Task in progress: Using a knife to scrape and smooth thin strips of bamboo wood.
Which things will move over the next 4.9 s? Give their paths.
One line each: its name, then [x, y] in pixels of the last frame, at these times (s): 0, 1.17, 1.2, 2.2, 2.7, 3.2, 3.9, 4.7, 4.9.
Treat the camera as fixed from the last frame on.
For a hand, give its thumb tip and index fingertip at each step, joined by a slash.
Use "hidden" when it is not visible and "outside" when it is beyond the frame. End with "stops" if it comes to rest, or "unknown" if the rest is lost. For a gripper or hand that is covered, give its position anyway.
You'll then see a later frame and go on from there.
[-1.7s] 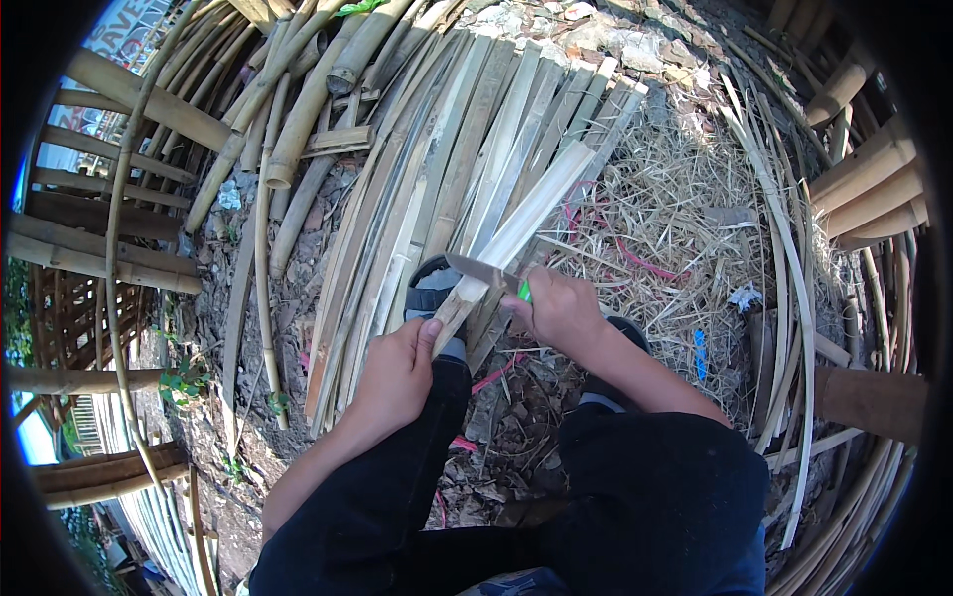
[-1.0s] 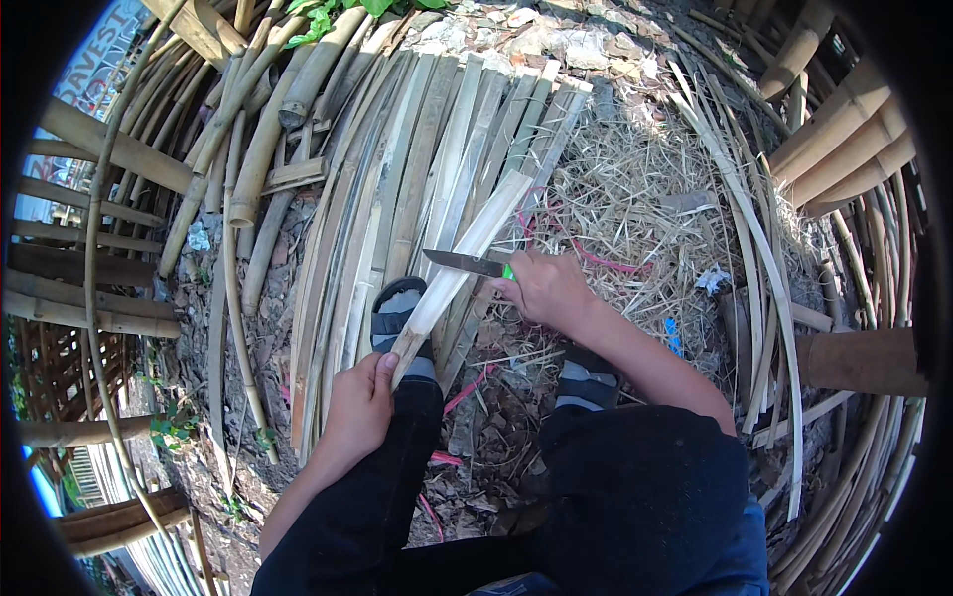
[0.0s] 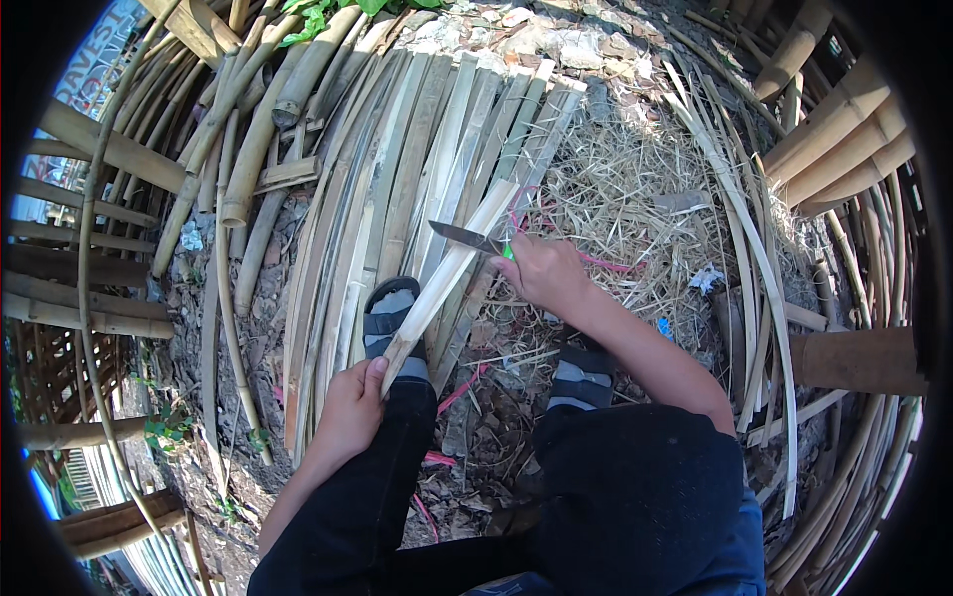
green-handled knife: [487, 244] [588, 179] [581, 194] [580, 187] [487, 269] [588, 183] [506, 225] [430, 349] [531, 222]
pale flat bamboo strip: [444, 280] [449, 287] [448, 285] [445, 282] [443, 282] [431, 243] [425, 284] [475, 284] [439, 289]
left hand: [382, 358]/[384, 394] [382, 357]/[388, 400] [385, 355]/[391, 399] [384, 359]/[393, 397] [388, 355]/[393, 398] [398, 357]/[402, 379] [390, 362]/[382, 370] [414, 376]/[402, 397] [393, 381]/[385, 407]
right hand: [502, 253]/[530, 250] [578, 197]/[587, 218] [567, 211]/[578, 230] [577, 202]/[588, 220] [488, 288]/[514, 287] [581, 212]/[576, 235] [501, 255]/[508, 296] [452, 349]/[468, 373] [534, 240]/[536, 274]

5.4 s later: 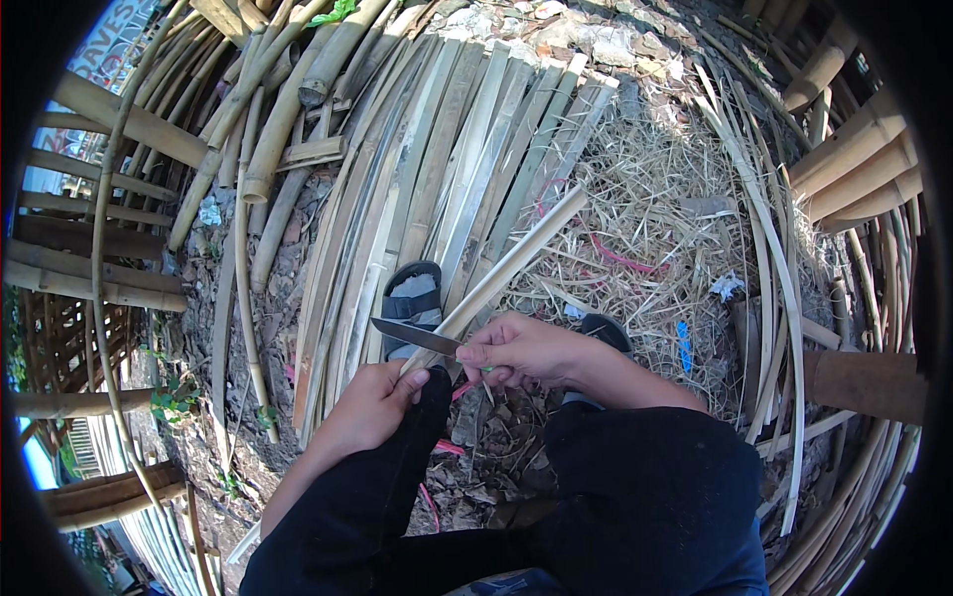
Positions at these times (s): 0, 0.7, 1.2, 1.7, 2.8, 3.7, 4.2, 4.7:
green-handled knife: [438, 344] [544, 220] [442, 338] [489, 261] [444, 331] [554, 221] [523, 240] [556, 217]
pale flat bamboo strip: [491, 283] [467, 286] [491, 278] [464, 277] [472, 279] [460, 288] [469, 282] [466, 283]
left hand: [426, 370]/[412, 398] [416, 375]/[404, 405] [421, 360]/[413, 405] [410, 354]/[405, 397] [412, 355]/[407, 399] [409, 357]/[405, 399] [412, 367]/[404, 405] [409, 367]/[401, 403]
right hand: [458, 353]/[475, 382] [557, 245]/[557, 278] [455, 356]/[488, 358] [508, 276]/[529, 303] [457, 352]/[483, 342] [559, 236]/[576, 245] [526, 259]/[550, 258] [560, 236]/[584, 237]

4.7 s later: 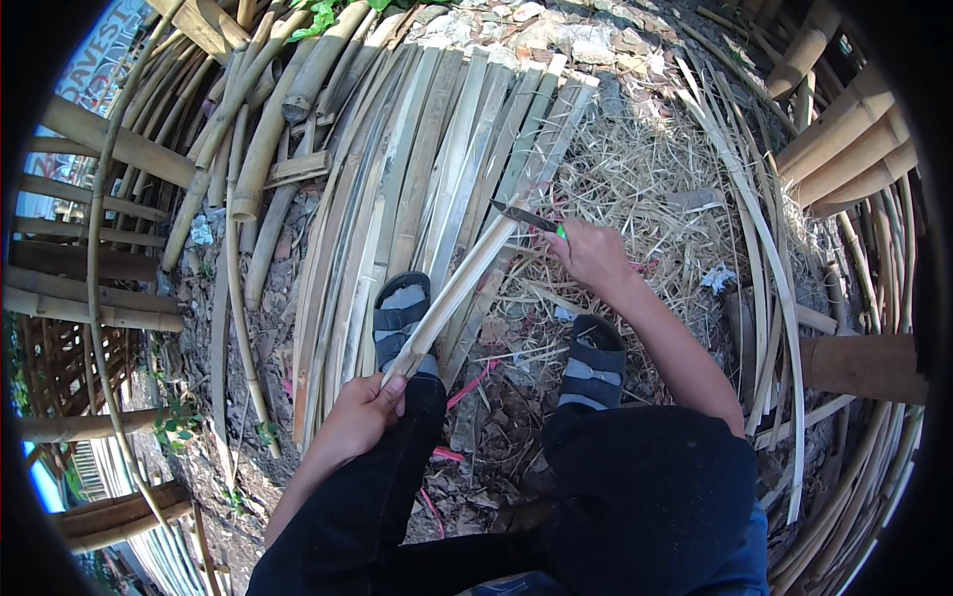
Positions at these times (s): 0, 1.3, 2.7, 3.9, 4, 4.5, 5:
green-handled knife: [541, 222] [475, 269] [409, 350] [410, 360] [412, 362] [415, 351] [431, 341]
pale flat bamboo strip: [454, 294] [435, 284] [453, 262] [452, 271] stops
left hand: [403, 379]/[397, 415] [386, 366]/[369, 377] [401, 358]/[402, 362] [407, 366]/[402, 386] stops
right hand: [545, 241]/[570, 240] [488, 281]/[499, 319] [418, 369]/[453, 344] [431, 373]/[455, 352] [430, 375]/[456, 354] [435, 363]/[465, 343] [450, 353]/[483, 328]

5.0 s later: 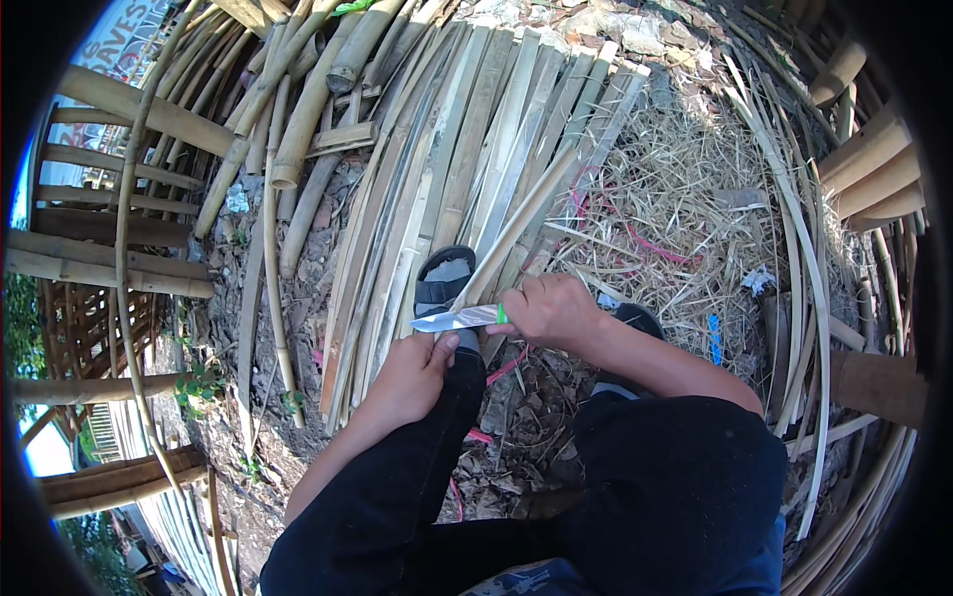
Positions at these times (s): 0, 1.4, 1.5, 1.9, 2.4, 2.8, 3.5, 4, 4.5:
green-handled knife: [475, 316] [489, 326] [488, 330] [473, 335] [477, 335] [481, 330] [630, 283] [474, 337] [524, 315]
pale flat bamboo strip: [503, 244] [513, 249] [516, 249] [537, 263] [541, 269] [549, 264] [413, 231] [548, 257] [545, 283]
left hand: [454, 337]/[443, 360] [453, 329]/[449, 366] [452, 327]/[449, 366] [462, 337]/[454, 375] [463, 333]/[453, 381] [471, 331]/[459, 378] [384, 336]/[399, 384] [456, 340]/[448, 386] [449, 360]/[436, 402]
right hand: [494, 329]/[529, 306] [502, 347]/[531, 329] [502, 355]/[527, 339] [492, 360]/[506, 385] [492, 347]/[506, 378] [501, 343]/[513, 376] [620, 301]/[614, 333] [493, 350]/[510, 389] [546, 325]/[551, 362]

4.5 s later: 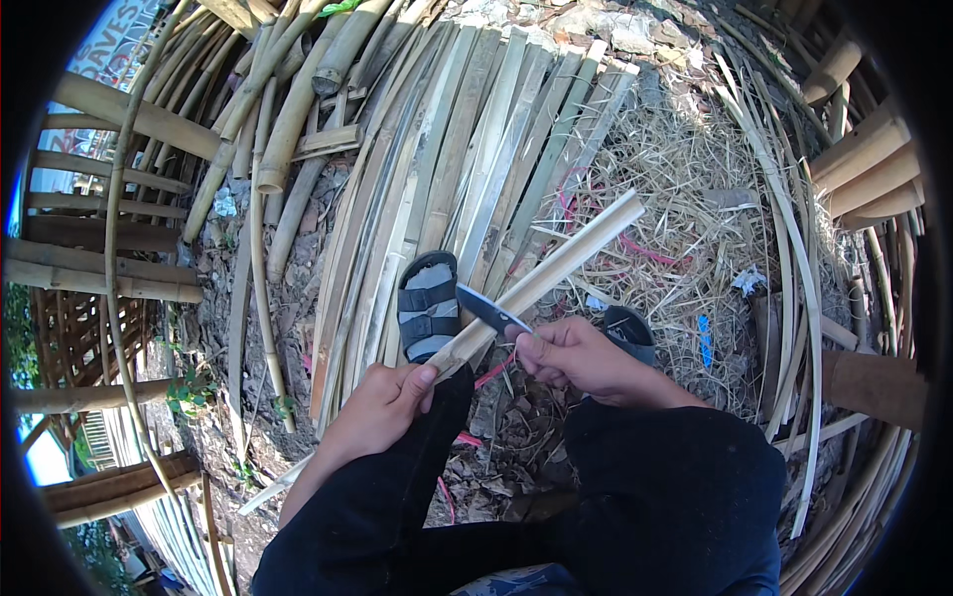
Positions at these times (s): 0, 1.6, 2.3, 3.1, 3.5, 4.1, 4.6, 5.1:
green-handled knife: [506, 323] [481, 319] [536, 279] [493, 349] [498, 353] [687, 220] [527, 302] [486, 323]
pale flat bamboo strip: [527, 291] [512, 262] [506, 260] [548, 284] [543, 294] [520, 282] [496, 259] [516, 258]
left hand: [431, 370]/[420, 410] [431, 341]/[429, 395] [431, 337]/[434, 377] [466, 364]/[450, 374] [467, 369]/[447, 382] [448, 365]/[430, 384] [442, 340]/[422, 366] [463, 337]/[439, 361]
right hand: [528, 334]/[534, 370] [503, 314]/[538, 298] [543, 314]/[563, 307] [509, 349]/[535, 389] [516, 351]/[543, 389] [684, 231]/[667, 263] [534, 325]/[553, 320] [495, 341]/[520, 327]

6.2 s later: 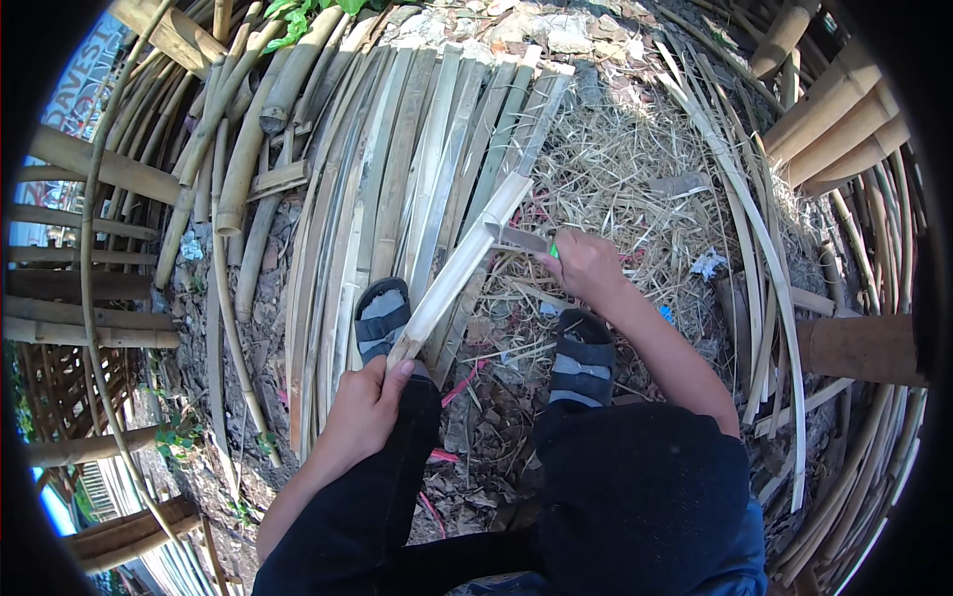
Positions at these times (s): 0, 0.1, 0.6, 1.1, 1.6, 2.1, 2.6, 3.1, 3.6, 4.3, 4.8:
green-handled knife: [533, 243] [560, 214] [628, 190] [570, 253] [627, 236] [675, 222] [824, 172] hidden hidden [902, 205] [800, 60]
pale flat bamboo strip: [454, 274] [458, 276] [450, 253] [244, 393] [273, 297] [289, 278] [309, 223] [145, 214] [124, 398] [303, 369] [281, 278]
left hand: [410, 364]/[393, 389] [406, 365]/[390, 390] [392, 352]/[380, 379] [457, 340]/[368, 329] outside/[794, 571] outside/[784, 577] outside/[781, 588] outside unknown
right hand: [542, 256]/[568, 250] [557, 234]/[583, 231] [617, 202]/[641, 218] [600, 237]/[613, 224] [660, 242]/[676, 240] [713, 240]/[728, 235] [850, 219]/[865, 216] unknown

